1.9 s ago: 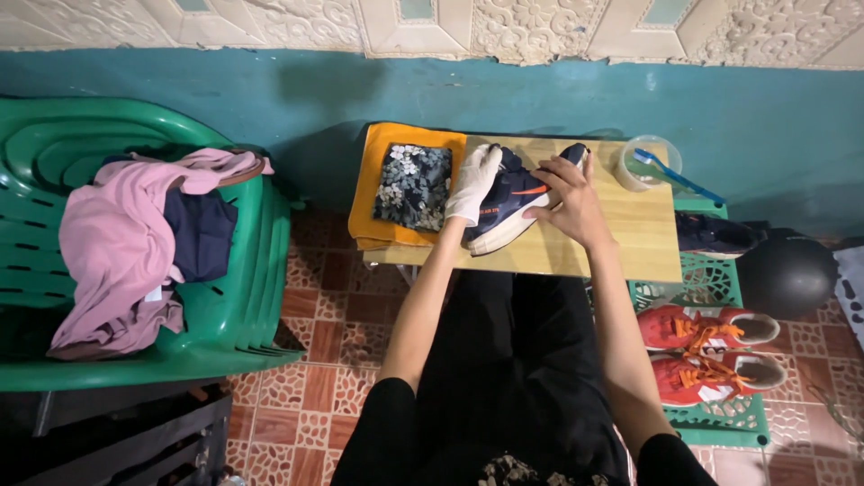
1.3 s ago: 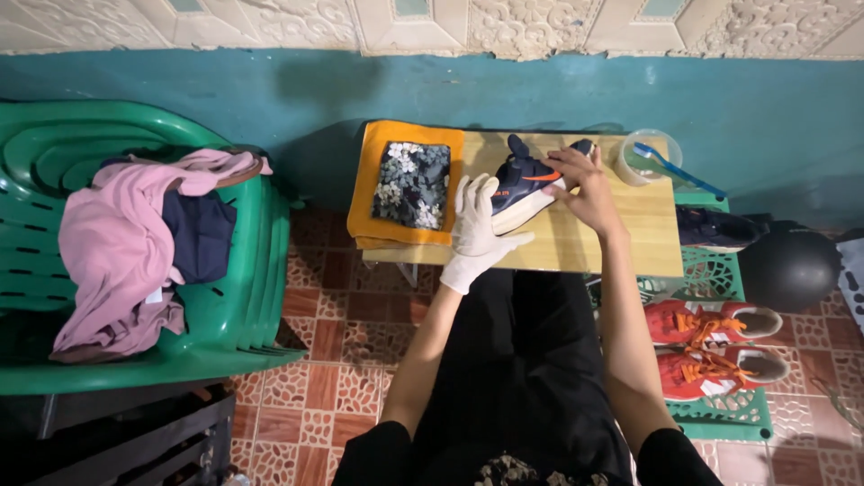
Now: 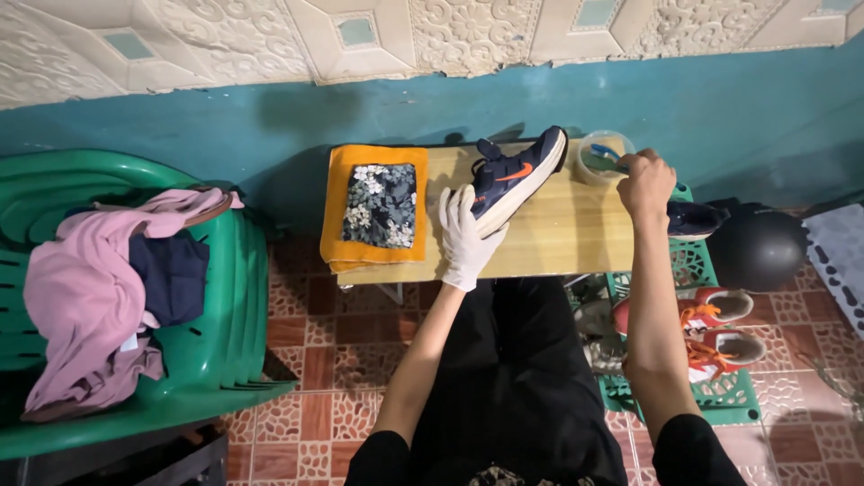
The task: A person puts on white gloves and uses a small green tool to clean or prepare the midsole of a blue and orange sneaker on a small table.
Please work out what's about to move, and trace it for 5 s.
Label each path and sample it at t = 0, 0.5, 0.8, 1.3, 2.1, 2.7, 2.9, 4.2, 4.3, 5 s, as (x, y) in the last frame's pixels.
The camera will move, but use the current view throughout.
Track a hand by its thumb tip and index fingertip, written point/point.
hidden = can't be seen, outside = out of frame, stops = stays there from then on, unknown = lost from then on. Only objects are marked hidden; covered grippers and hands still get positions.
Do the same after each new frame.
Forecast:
navy sneaker with orange swoosh: (513, 181) (510, 179) (509, 176) (505, 169) (495, 181) stops
green cleaning brush: (602, 163) (599, 157) (596, 159) (602, 157) (619, 158) (613, 164) (620, 170) (624, 161) stops
clear plastic cup: (603, 157) (603, 157) (603, 157) (603, 157) (599, 162) (596, 167) (590, 179) stops
left hand: (506, 225)/(471, 188) (500, 232)/(468, 183) (496, 231)/(466, 183) (509, 214)/(471, 159) (574, 199)/(596, 171) (592, 177)/(598, 144) (609, 174)/(620, 148) (612, 166)/(621, 149) (609, 168)/(618, 128) (618, 142)/(604, 139)
right hand: (635, 180)/(619, 168) (625, 172)/(620, 168) (616, 173)/(617, 166) (618, 183)/(617, 173) (626, 183)/(624, 170) (630, 182)/(621, 174) (635, 180)/(626, 172) (641, 170)/(630, 165) (645, 172)/(633, 165) (634, 172)/(632, 161)

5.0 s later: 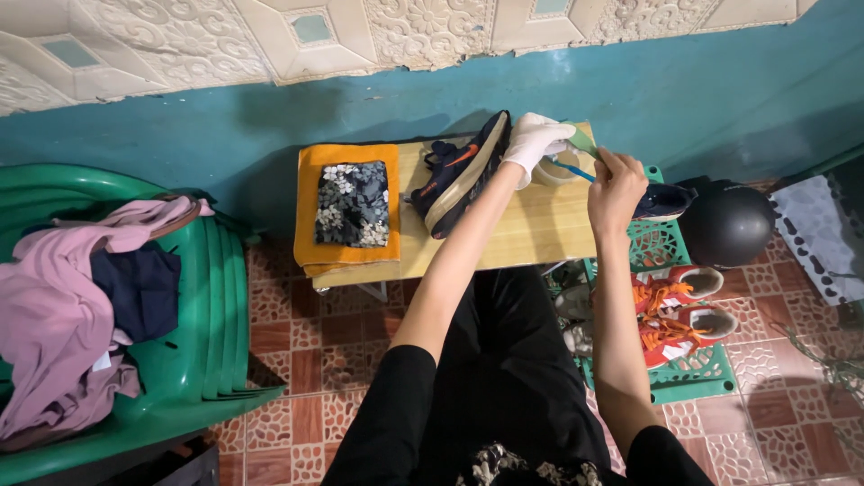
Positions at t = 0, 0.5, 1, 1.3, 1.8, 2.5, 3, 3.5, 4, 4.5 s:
left hand: (584, 131)/(571, 128) (581, 135)/(570, 130) (582, 138)/(568, 130) (584, 150)/(585, 119) (580, 149)/(579, 150) (587, 146)/(579, 148) (582, 139)/(573, 146) (579, 146)/(563, 147) (582, 148)/(565, 155) (578, 140)/(564, 148)
right hand: (601, 160)/(599, 149) (596, 167)/(596, 155) (598, 169)/(599, 158) (607, 166)/(605, 159) (606, 166)/(599, 160) stops

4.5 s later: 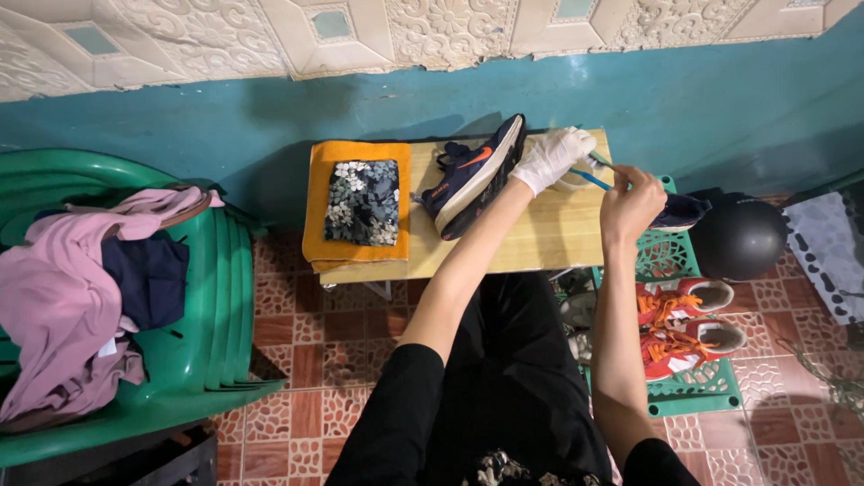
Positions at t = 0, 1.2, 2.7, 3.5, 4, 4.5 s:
green cleaning brush: (601, 161) (608, 164) (597, 163) (514, 178) (512, 189) (512, 190)
left hand: (592, 144)/(578, 152) (598, 155)/(600, 155) (557, 167)/(550, 161) (404, 195)/(388, 182) (400, 182)/(392, 191) (402, 187)/(399, 171)
right hand: (621, 173)/(614, 170) (620, 174)/(614, 169) (612, 184)/(610, 180) (532, 199)/(531, 194) (530, 212)/(530, 203) (528, 213)/(531, 202)

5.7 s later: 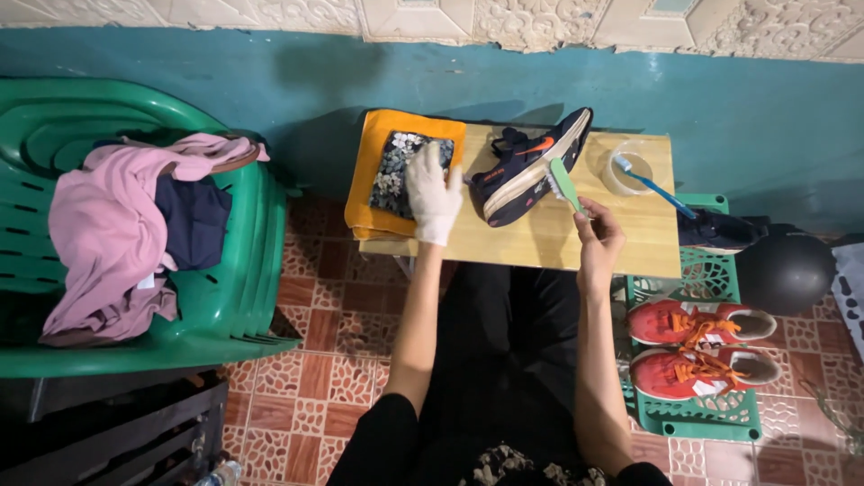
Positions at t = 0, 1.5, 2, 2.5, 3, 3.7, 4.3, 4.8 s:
navy sneaker with orange swoosh: (529, 167) (533, 163) (536, 157) stops
green cleaning brush: (568, 190) (558, 193) (551, 202) (530, 208) (526, 205) (523, 204) (515, 212) (518, 211)
left hand: (463, 166)/(439, 140) (515, 229)/(487, 150) (500, 216)/(503, 160) (501, 212)/(493, 155) stops
right hand: (577, 211)/(584, 196) (569, 212)/(574, 198) (559, 218)/(568, 202) (538, 220)/(543, 210) (534, 219)/(538, 211) (533, 218)/(536, 210) (524, 226)/(529, 217) (528, 225)/(531, 217)

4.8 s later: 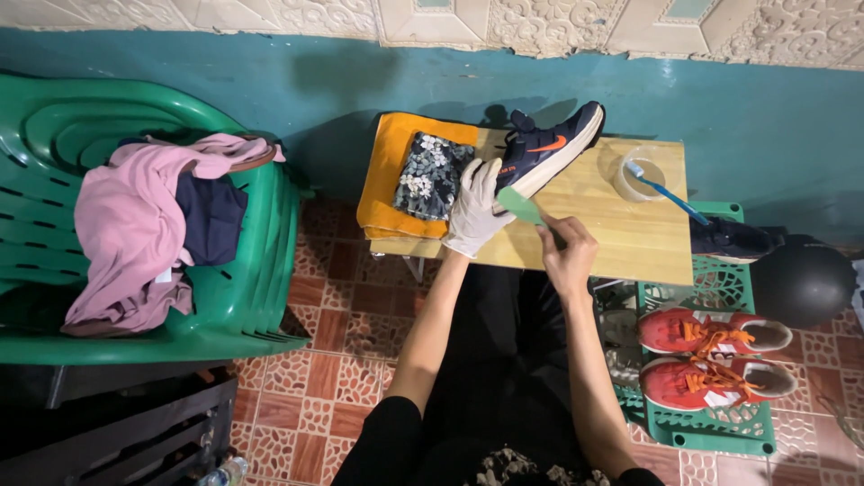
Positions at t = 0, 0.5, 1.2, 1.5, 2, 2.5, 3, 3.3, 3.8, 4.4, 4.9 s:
green cleaning brush: (528, 212) (525, 212) (554, 200) (527, 212) (528, 209) (541, 201) (548, 196) (537, 201) (550, 197) (534, 201) (531, 202)
right hand: (538, 226)/(541, 218) (534, 227)/(537, 219) (562, 216)/(569, 206) (537, 225)/(545, 216) (539, 221)/(546, 211) (551, 216)/(557, 206) (558, 214)/(564, 204) (547, 216)/(552, 208) (560, 213)/(564, 204) (545, 215)/(552, 205) (543, 217)/(550, 207)

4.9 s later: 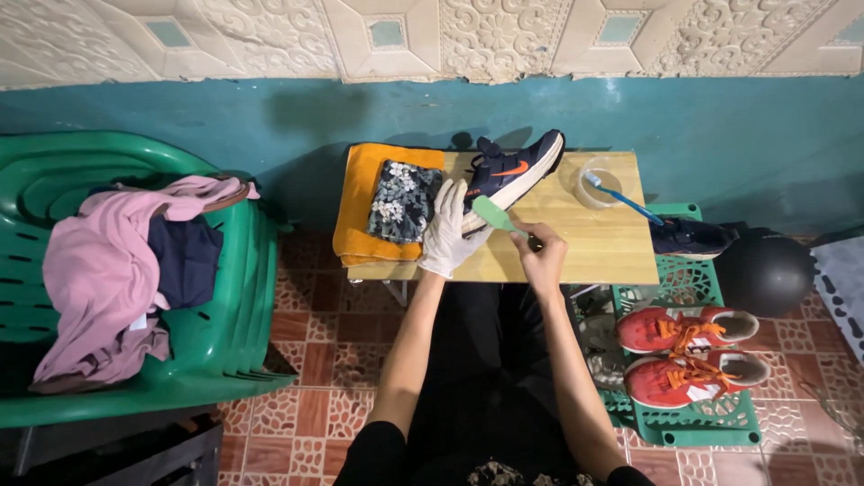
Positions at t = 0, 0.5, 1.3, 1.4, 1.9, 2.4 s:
green cleaning brush: (499, 219) (498, 219) (524, 210) (517, 215) (523, 213) (524, 214)
right hand: (512, 232)/(518, 222) (510, 232)/(516, 222) (534, 225)/(539, 216) (527, 229)/(532, 220) (532, 228)/(538, 219) (534, 228)/(538, 218)

